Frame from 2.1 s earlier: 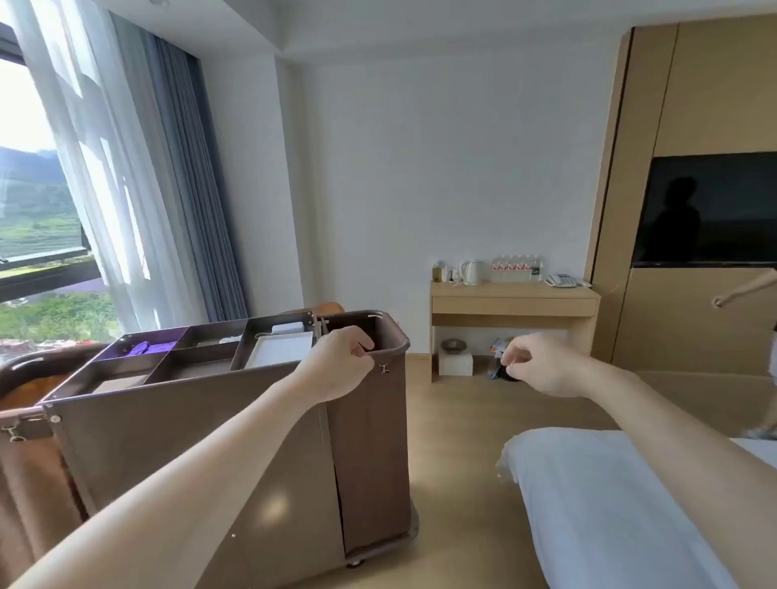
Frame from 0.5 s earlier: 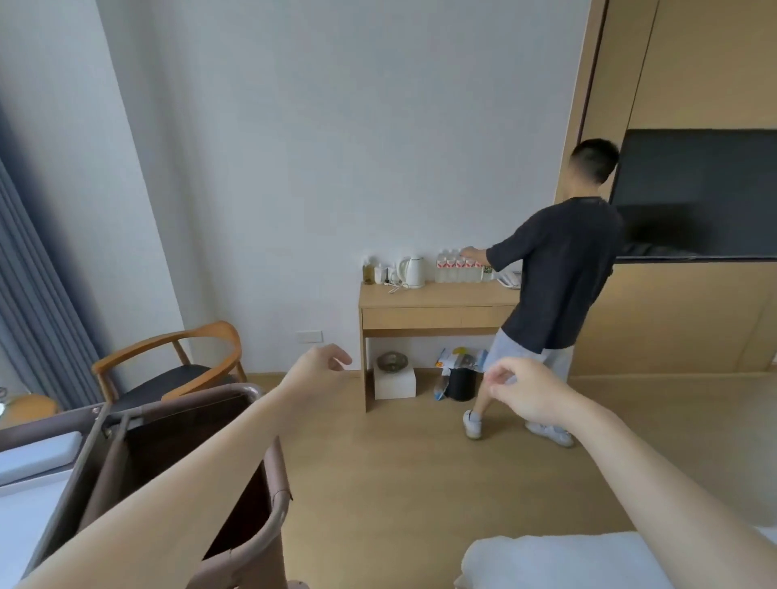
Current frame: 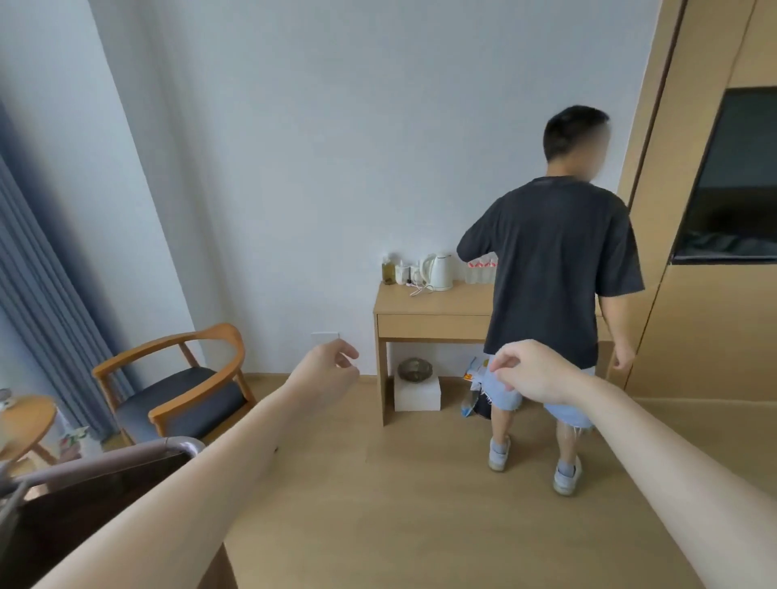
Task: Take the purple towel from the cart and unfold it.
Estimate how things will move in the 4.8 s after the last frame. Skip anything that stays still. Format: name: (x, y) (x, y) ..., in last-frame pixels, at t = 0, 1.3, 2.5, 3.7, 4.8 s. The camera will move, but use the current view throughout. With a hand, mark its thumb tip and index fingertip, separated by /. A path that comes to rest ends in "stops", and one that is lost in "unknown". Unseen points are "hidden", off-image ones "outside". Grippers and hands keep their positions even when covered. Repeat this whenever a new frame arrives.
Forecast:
left hand: (351, 368)/(356, 356) (252, 328)/(252, 323) (116, 343)/(112, 346) outside outside
right hand: (501, 373)/(491, 374) (313, 301)/(314, 301) (164, 312)/(158, 314) outside outside

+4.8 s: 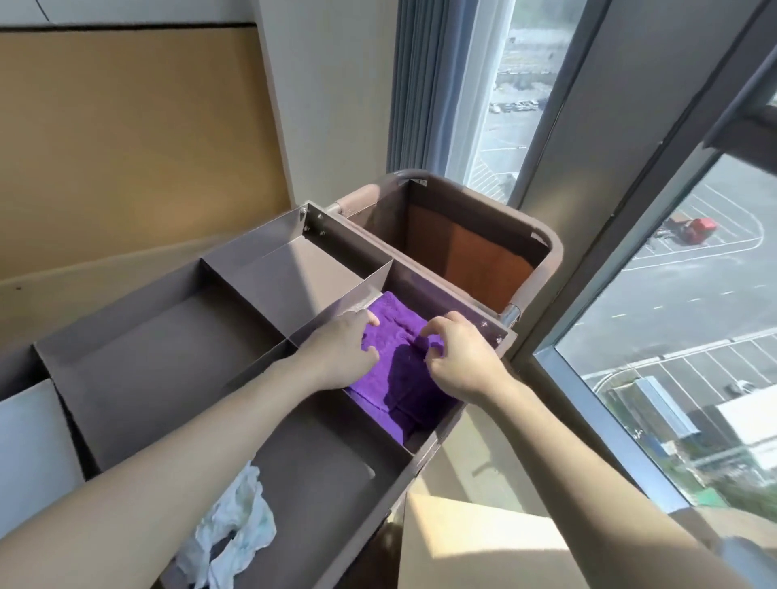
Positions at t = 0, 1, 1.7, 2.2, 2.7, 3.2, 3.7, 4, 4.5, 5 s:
purple towel: (398, 362) (394, 361) (442, 329) (698, 524) outside outside outside outside outside outside
left hand: (374, 346)/(377, 322) (367, 341)/(360, 323) (406, 290)/(415, 272) (632, 431)/(656, 414) outside outside outside outside outside outside
right hand: (436, 349)/(422, 338) (422, 363)/(430, 347) (481, 347)/(472, 313) (698, 495)/(705, 481) outside outside outside outside outside outside

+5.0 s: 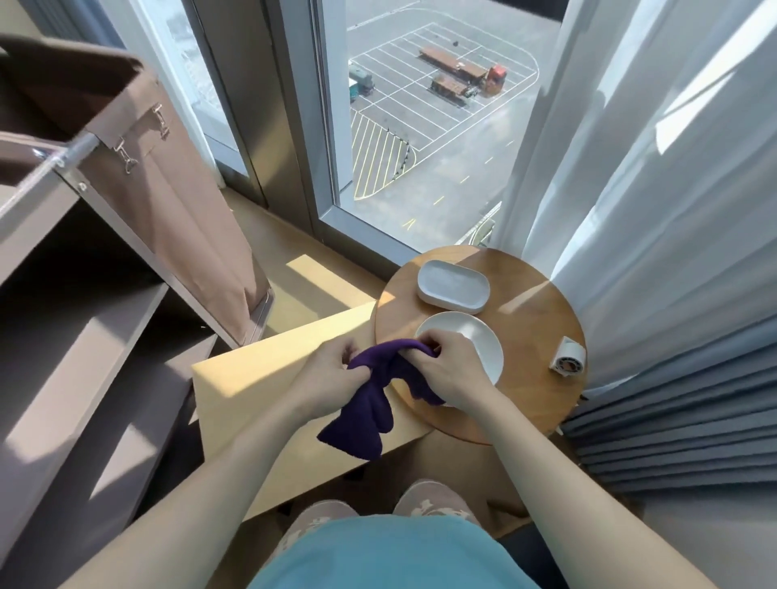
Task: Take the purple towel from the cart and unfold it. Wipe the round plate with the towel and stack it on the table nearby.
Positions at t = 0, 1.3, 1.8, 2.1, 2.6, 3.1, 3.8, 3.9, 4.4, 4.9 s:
purple towel: (376, 391) (426, 356) (390, 426) (400, 445) (439, 512) (512, 558) (447, 446) (437, 446) (457, 486) (473, 500)
left hand: (368, 367)/(362, 364) (396, 339)/(398, 336) (365, 417)/(360, 408) (372, 435)/(383, 433) (403, 505)/(414, 508) (462, 564)/(480, 550) (423, 441)/(427, 420) (420, 441)/(424, 419) (437, 485)/(438, 464) (459, 494)/(460, 474)
right hand: (403, 345)/(407, 348) (434, 355)/(424, 319) (411, 427)/(422, 428) (413, 435)/(415, 433) (465, 514)/(452, 487) (535, 526)/(526, 505) (481, 443)/(462, 420) (467, 440)/(447, 425) (480, 475)/(467, 451) (485, 480)/(466, 472)

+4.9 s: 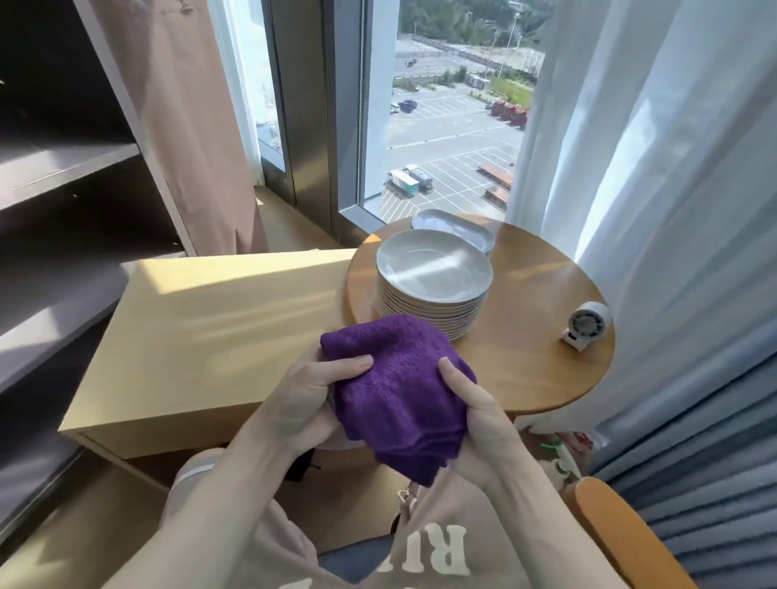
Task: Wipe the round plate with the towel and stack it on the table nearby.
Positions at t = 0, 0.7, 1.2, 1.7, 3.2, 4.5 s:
purple towel: (401, 391) (418, 390) (469, 366) (512, 297) (453, 263) (442, 294)
left hand: (378, 366)/(386, 339) (406, 375)/(396, 369) (391, 281)/(367, 271) (401, 279)/(384, 249) (400, 290)/(380, 253) (398, 283)/(376, 244)
right hand: (425, 361)/(402, 362) (418, 372)/(416, 360) (475, 363)/(478, 347) (517, 283)/(524, 267) (447, 266)/(438, 233) (432, 283)/(415, 285)

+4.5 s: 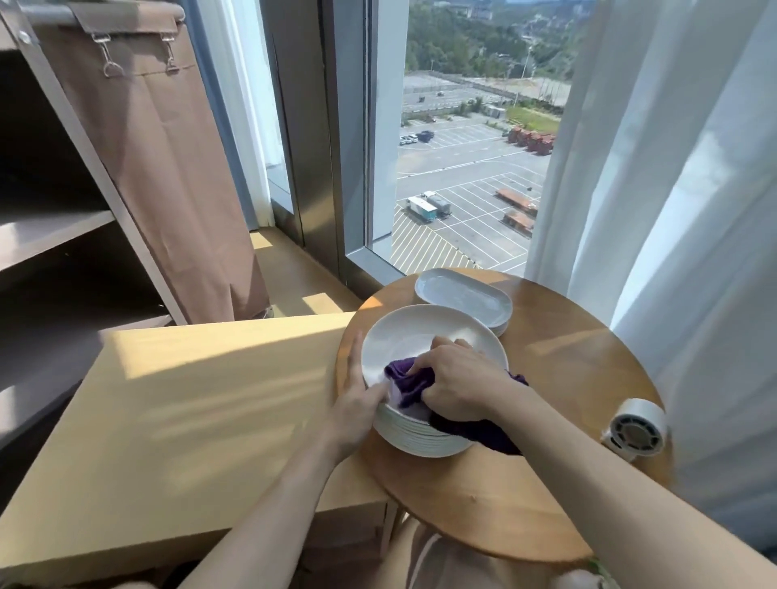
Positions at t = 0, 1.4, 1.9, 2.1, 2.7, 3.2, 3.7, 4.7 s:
purple towel: (443, 398) (423, 348) (481, 402) (441, 418) (427, 355) (470, 393) (406, 378) (439, 404)
left hand: (388, 385)/(362, 331) (386, 396)/(368, 336) (389, 399)/(366, 338) (379, 380)/(365, 337) (376, 376)/(367, 336) (374, 377)/(371, 333) (370, 354)/(369, 327) (376, 373)/(371, 330)
right hand: (430, 385)/(410, 383) (401, 346)/(408, 329) (464, 380)/(462, 381) (415, 396)/(407, 400) (395, 341)/(407, 321) (445, 373)/(448, 367) (376, 354)/(378, 339) (417, 386)/(422, 376)

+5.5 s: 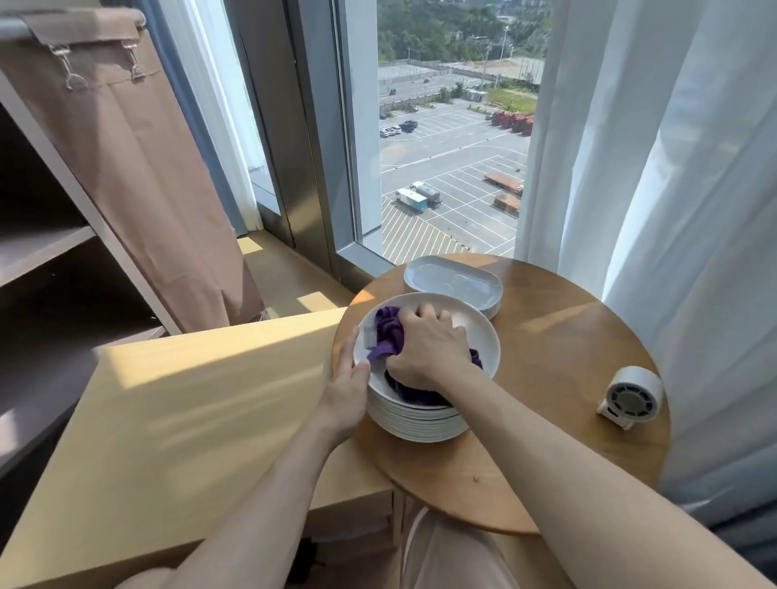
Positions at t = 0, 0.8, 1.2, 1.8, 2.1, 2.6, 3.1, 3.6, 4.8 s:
purple towel: (410, 358) (467, 369) (483, 401) (493, 393) (501, 390) (488, 395) (484, 396) (466, 410) (456, 403)
round white plate: (427, 351) (424, 349) (428, 348) (431, 341) (442, 320) (426, 308) (399, 327) (402, 346) (401, 343)
left hand: (363, 355)/(360, 320) (415, 413)/(413, 397) (408, 397)/(409, 392) (408, 378)/(406, 384) (402, 328)/(406, 341) (374, 318)/(386, 321) (358, 341)/(369, 339) (352, 366)/(365, 366) (371, 353)/(374, 356)
right hand: (383, 357)/(402, 326) (462, 380)/(476, 340) (480, 401)/(485, 364) (491, 389)/(498, 357) (498, 385)/(510, 355) (484, 391)/(491, 357) (479, 391)/(485, 360) (464, 411)/(467, 372) (453, 407)/(433, 374)

